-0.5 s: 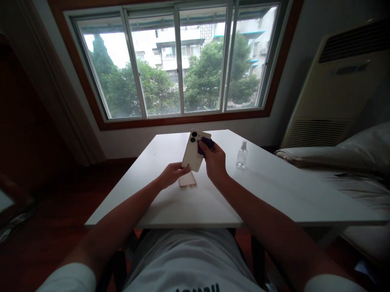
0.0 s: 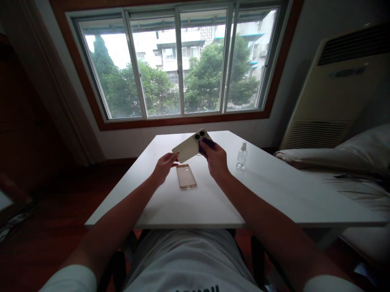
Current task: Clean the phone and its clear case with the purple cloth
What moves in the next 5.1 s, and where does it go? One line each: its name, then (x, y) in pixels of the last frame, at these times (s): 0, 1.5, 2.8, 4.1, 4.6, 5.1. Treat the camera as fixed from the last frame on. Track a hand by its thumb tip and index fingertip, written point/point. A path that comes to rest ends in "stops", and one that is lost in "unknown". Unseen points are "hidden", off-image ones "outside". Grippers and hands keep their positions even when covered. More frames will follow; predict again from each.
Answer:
cream smartphone: (190, 147) (177, 158) (181, 166) (190, 152) (179, 154) (181, 157)
purple cloth: (206, 146) (191, 161) (187, 170) (200, 149) (195, 158) (194, 162)
left hand: (177, 155)/(178, 158) (159, 148)/(162, 152) (175, 156)/(172, 146) (180, 161)/(178, 166) (164, 149)/(168, 154) (166, 151)/(167, 158)
right hand: (201, 143)/(203, 141) (186, 165)/(187, 160) (182, 170)/(183, 169) (197, 147)/(198, 144) (190, 157)/(191, 153) (189, 161)/(189, 157)

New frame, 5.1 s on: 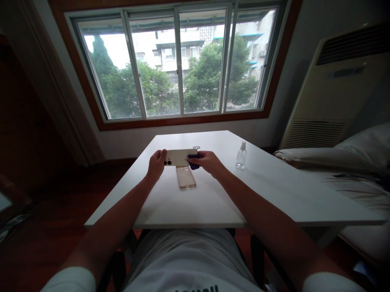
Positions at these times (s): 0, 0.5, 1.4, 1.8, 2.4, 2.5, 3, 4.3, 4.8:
cream smartphone: (181, 157) (181, 157) (179, 161) (179, 162) (179, 169) (179, 169) (176, 163) (189, 157) (187, 158)
purple cloth: (193, 161) (194, 160) (194, 162) (194, 162) (190, 171) (189, 172) (185, 170) (196, 155) (202, 149)
left hand: (166, 151)/(166, 158) (166, 150)/(166, 157) (166, 150)/(165, 158) (166, 151)/(165, 159) (172, 154)/(170, 160) (172, 154)/(170, 160) (166, 150)/(160, 144) (183, 165)/(182, 161) (181, 163)/(179, 156)
right hand: (188, 160)/(189, 157) (189, 160)/(189, 155) (188, 162)/(189, 158) (188, 163)/(188, 159) (185, 174)/(183, 169) (185, 175)/(183, 170) (180, 172)/(179, 168) (192, 152)/(192, 149) (198, 147)/(199, 144)

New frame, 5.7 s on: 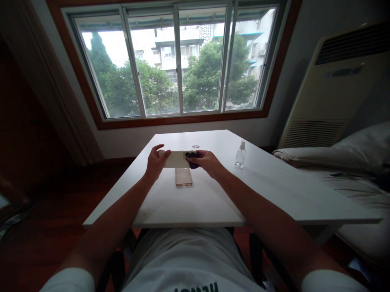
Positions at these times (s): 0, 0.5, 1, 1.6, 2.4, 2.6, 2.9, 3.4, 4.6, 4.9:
cream smartphone: (179, 159) (181, 151) (176, 152) (177, 157) (182, 165) (183, 162) (188, 151) (189, 153) (181, 157) (180, 156)
purple cloth: (193, 160) (197, 155) (193, 162) (191, 172) (188, 171) (189, 165) (192, 158) (201, 149) (195, 162) (197, 157)
left hand: (170, 152)/(164, 146) (172, 152)/(172, 153) (167, 149)/(168, 150) (168, 149)/(170, 150) (177, 157)/(179, 156) (181, 161)/(182, 157) (185, 168)/(186, 164) (183, 165)/(183, 164) (168, 151)/(169, 155) (170, 153)/(169, 157)
right hand: (188, 160)/(188, 155) (192, 153)/(193, 150) (188, 164)/(188, 159) (186, 175)/(185, 169) (183, 170)/(182, 166) (184, 164)/(184, 161) (190, 155)/(189, 151) (199, 145)/(199, 143) (191, 161)/(190, 156) (193, 156)/(193, 151)

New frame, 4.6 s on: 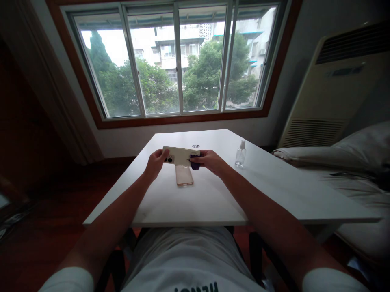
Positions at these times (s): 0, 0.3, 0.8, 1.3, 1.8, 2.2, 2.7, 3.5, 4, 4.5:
cream smartphone: (181, 157) (180, 155) (180, 160) (180, 173) (178, 174) (187, 154) (188, 159) (176, 154) (177, 154) (176, 158)
purple cloth: (195, 161) (197, 157) (196, 161) (187, 174) (183, 175) (192, 158) (200, 151) (194, 158) (195, 156) (193, 163)
left hand: (168, 151)/(169, 155) (169, 152)/(169, 156) (170, 152)/(169, 158) (176, 156)/(172, 161) (176, 155)/(175, 156) (184, 164)/(185, 163) (185, 170)/(186, 169) (167, 149)/(169, 150) stops
right hand: (191, 160)/(190, 155) (193, 156)/(193, 151) (191, 161)/(191, 156) (182, 175)/(180, 169) (177, 174)/(176, 169) (189, 156)/(189, 152) (198, 147)/(199, 144) (191, 158)/(191, 151) (192, 154)/(193, 147) (190, 162)/(187, 159)

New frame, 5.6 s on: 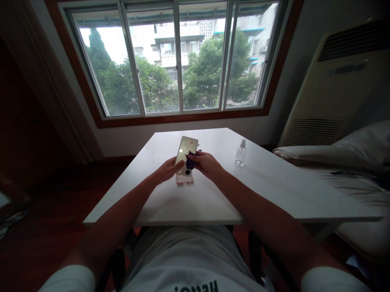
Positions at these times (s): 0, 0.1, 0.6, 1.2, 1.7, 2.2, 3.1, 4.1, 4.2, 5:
cream smartphone: (186, 156) (189, 153) (191, 151) (181, 150) (179, 158) (179, 158) (184, 160) (187, 169) (187, 169) (185, 154)
purple cloth: (191, 161) (194, 158) (203, 149) (200, 151) (195, 163) (192, 162) (190, 164) (196, 154) (196, 155) (188, 166)
left hand: (184, 162)/(186, 161) (187, 165)/(187, 166) (184, 161)/(184, 163) (168, 148)/(169, 152) (168, 148)/(167, 153) (167, 147)/(168, 149) (184, 166)/(187, 166) (187, 178)/(190, 176) (187, 178)/(189, 177) (179, 155)/(178, 162)
right hand: (188, 156)/(188, 154) (191, 153)/(191, 151) (202, 144)/(204, 142) (198, 149)/(198, 143) (191, 163)/(189, 155) (188, 159)/(187, 155) (187, 162)/(187, 152) (193, 150)/(195, 145) (193, 151)/(195, 145) (183, 165)/(184, 156)

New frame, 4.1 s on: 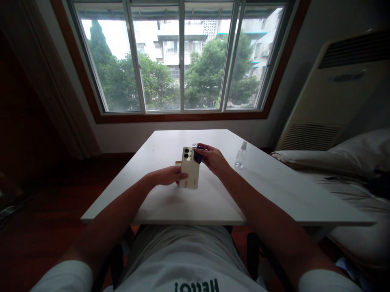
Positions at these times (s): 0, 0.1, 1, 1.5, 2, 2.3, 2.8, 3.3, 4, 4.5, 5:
cream smartphone: (190, 168) (190, 168) (188, 153) (190, 149) (188, 155) (184, 153) (185, 158) (189, 162) (189, 158) (187, 157) (190, 161)
purple cloth: (199, 154) (199, 154) (190, 165) (190, 160) (205, 150) (210, 144) (201, 152) (199, 150) (196, 145) (181, 162) (197, 146)
left hand: (189, 177)/(191, 176) (189, 177)/(191, 177) (182, 154)/(180, 161) (175, 151)/(182, 163) (175, 153)/(176, 152) (171, 154)/(172, 152) (173, 151)/(182, 155) (181, 156)/(191, 159) (184, 156)/(191, 156) (175, 151)/(188, 160) (187, 157)/(194, 156)
right hand: (196, 150)/(198, 144) (196, 150)/(198, 145) (185, 164)/(187, 155) (189, 159)/(191, 151) (201, 151)/(200, 147) (213, 139)/(216, 139) (196, 150)/(199, 149) (198, 150)/(201, 145) (195, 149)/(195, 143) (183, 166)/(178, 160) (198, 148)/(195, 142)

